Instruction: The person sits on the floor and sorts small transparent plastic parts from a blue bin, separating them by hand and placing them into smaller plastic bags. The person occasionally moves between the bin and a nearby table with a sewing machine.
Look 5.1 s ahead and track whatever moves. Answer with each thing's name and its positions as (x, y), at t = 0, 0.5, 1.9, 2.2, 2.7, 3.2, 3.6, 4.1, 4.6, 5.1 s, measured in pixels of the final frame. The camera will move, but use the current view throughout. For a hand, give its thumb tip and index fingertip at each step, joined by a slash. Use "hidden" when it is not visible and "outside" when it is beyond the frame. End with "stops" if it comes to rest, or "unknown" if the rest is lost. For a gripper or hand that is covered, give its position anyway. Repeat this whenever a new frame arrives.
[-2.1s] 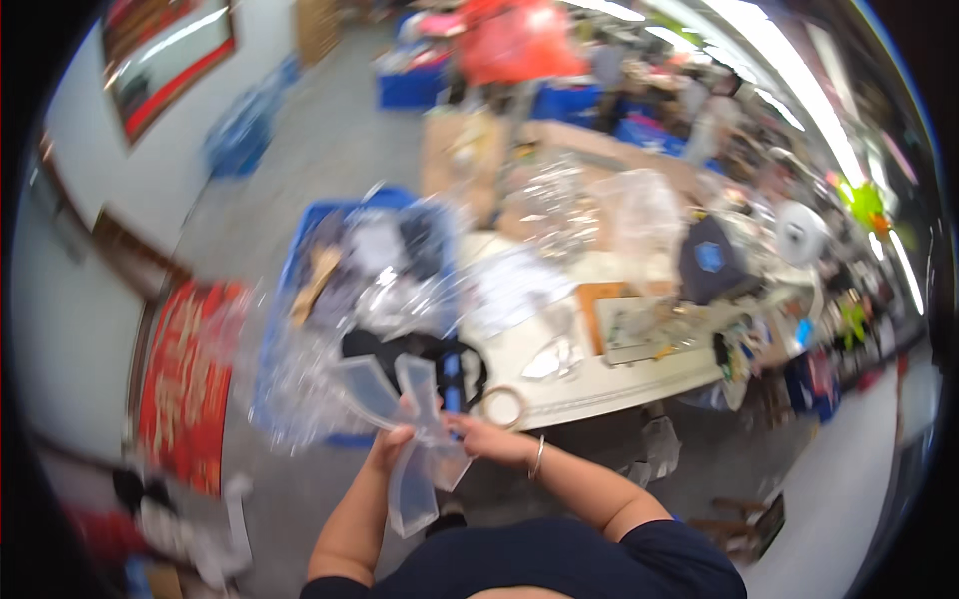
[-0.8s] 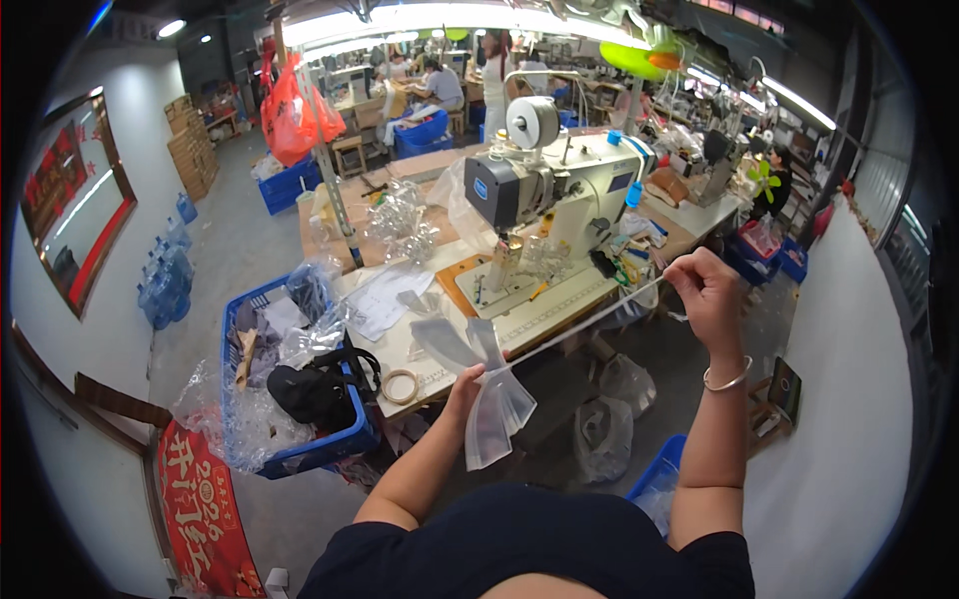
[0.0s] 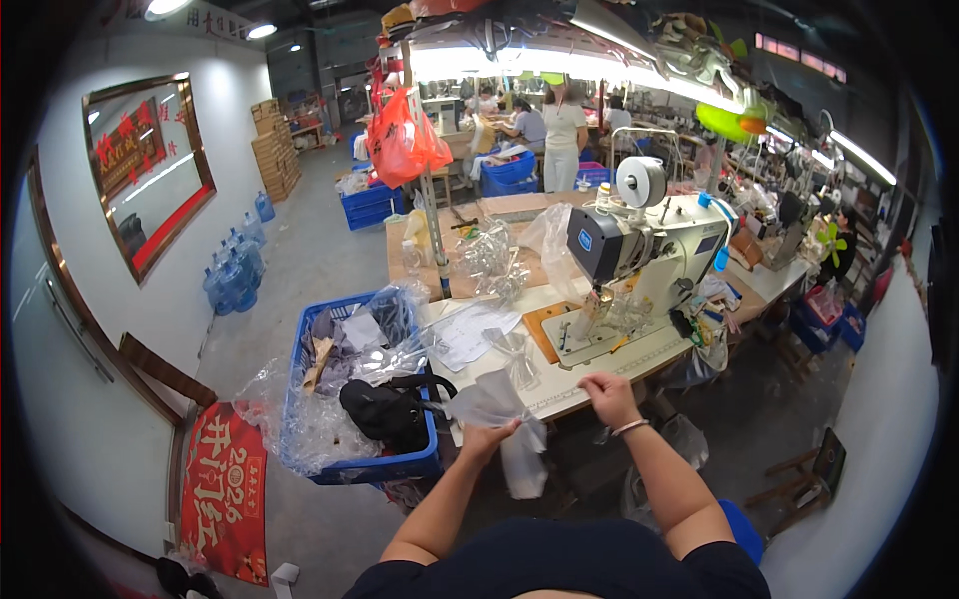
bow-shaped bundle of translucent plastic pieces: (506, 425) (516, 428) (664, 523) (695, 493) (656, 454) (603, 454) (606, 447) (597, 448) (605, 479) (633, 527)
small bundle of shiny clear plastic parts: hidden hidden hidden (612, 313) (499, 317) (426, 350) (427, 347) (437, 386) (486, 381) hidden
left hand: (515, 420)/(497, 398) (513, 417)/(512, 411) (614, 352)/(611, 348) (612, 330)/(608, 319) (509, 343)/(500, 327) (420, 353)/(415, 348) (424, 361)/(415, 354) (436, 393)/(429, 386) (483, 386)/(480, 377) (571, 428)/(564, 416)
right hand: (579, 390)/(576, 389) (540, 446)/(542, 446) (674, 516)/(661, 514) (703, 485)/(690, 487) (664, 448)/(651, 452) (613, 448)/(599, 452) (609, 437)/(596, 446) (605, 441)/(592, 449) (616, 468)/(610, 472) (659, 518)/(645, 516)

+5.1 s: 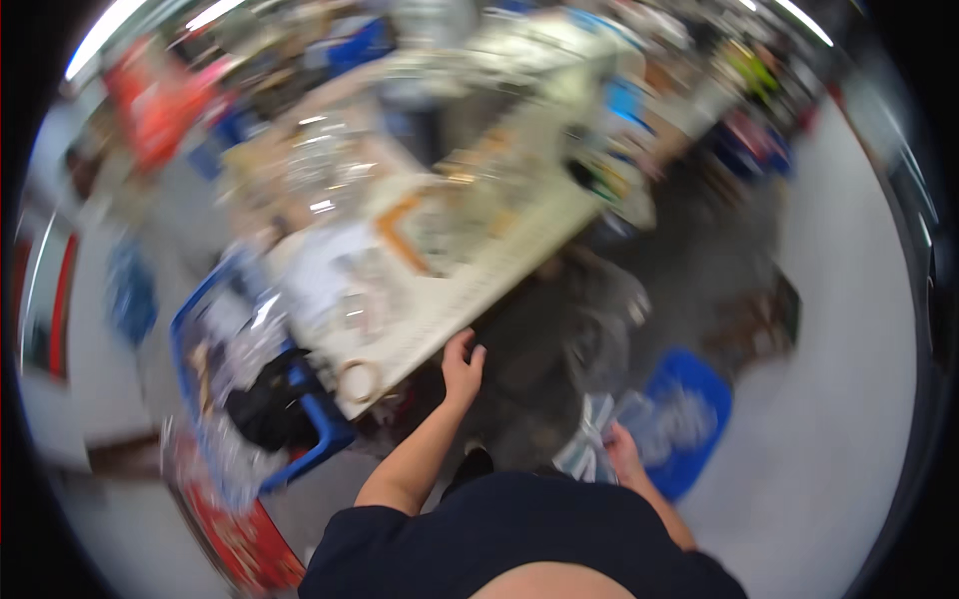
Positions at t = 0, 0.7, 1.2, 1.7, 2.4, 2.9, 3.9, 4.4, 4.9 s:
bow-shaped bundle of translucent plastic pieces: (590, 439) (625, 502) (622, 457) (632, 464) hidden hidden hidden hidden hidden
small translucent plastic bag with handles: (646, 427) (646, 427) (657, 438) (648, 441) (647, 444) (646, 447) (660, 446) (649, 433) (648, 442)
large open translucent plastic bag: (596, 353) (596, 353) (596, 353) (596, 353) (596, 353) (596, 353) (596, 353) (586, 358) (605, 383)
left hand: (481, 350)/(469, 337) (634, 462)/(614, 455) (639, 430)/(643, 428) (641, 444)/(642, 443) (649, 449)/(650, 448) (640, 438)/(640, 438) (654, 432)/(654, 430) (580, 389)/(567, 375) (591, 282)/(581, 274)
right hand: (617, 424)/(601, 421) (635, 496)/(625, 494) (637, 453)/(628, 449) (648, 458)/(637, 453) (651, 455)/(645, 448) (642, 473)/(650, 477) (681, 464)/(682, 463) (654, 444)/(662, 439) (676, 457)/(675, 457)

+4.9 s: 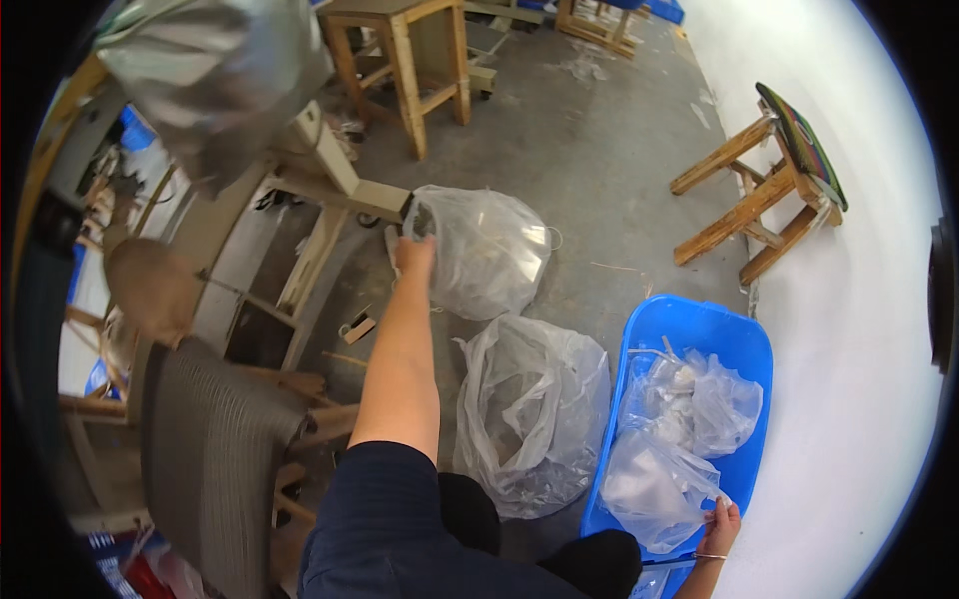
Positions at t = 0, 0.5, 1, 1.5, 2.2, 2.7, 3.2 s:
small translucent plastic bag with handles: (656, 488) (657, 492) (688, 497) (783, 591) outside outside outside
translucent bag filled with shiny plastic pieces: (479, 250) (475, 255) (519, 256) (853, 495) hidden hidden hidden
translucent bag of plastic parts and strips: (697, 403) (697, 403) (697, 403) (697, 403) (697, 403) (706, 412) (665, 416)
left hand: (418, 236)/(397, 232) (430, 205)/(431, 201) (501, 199)/(494, 204) (796, 568)/(774, 551) (711, 453)/(721, 425) (724, 390)/(714, 382) (697, 408)/(699, 393)
right hand: (719, 495)/(718, 493) (719, 522)/(719, 519) (737, 526)/(740, 523) outside unknown

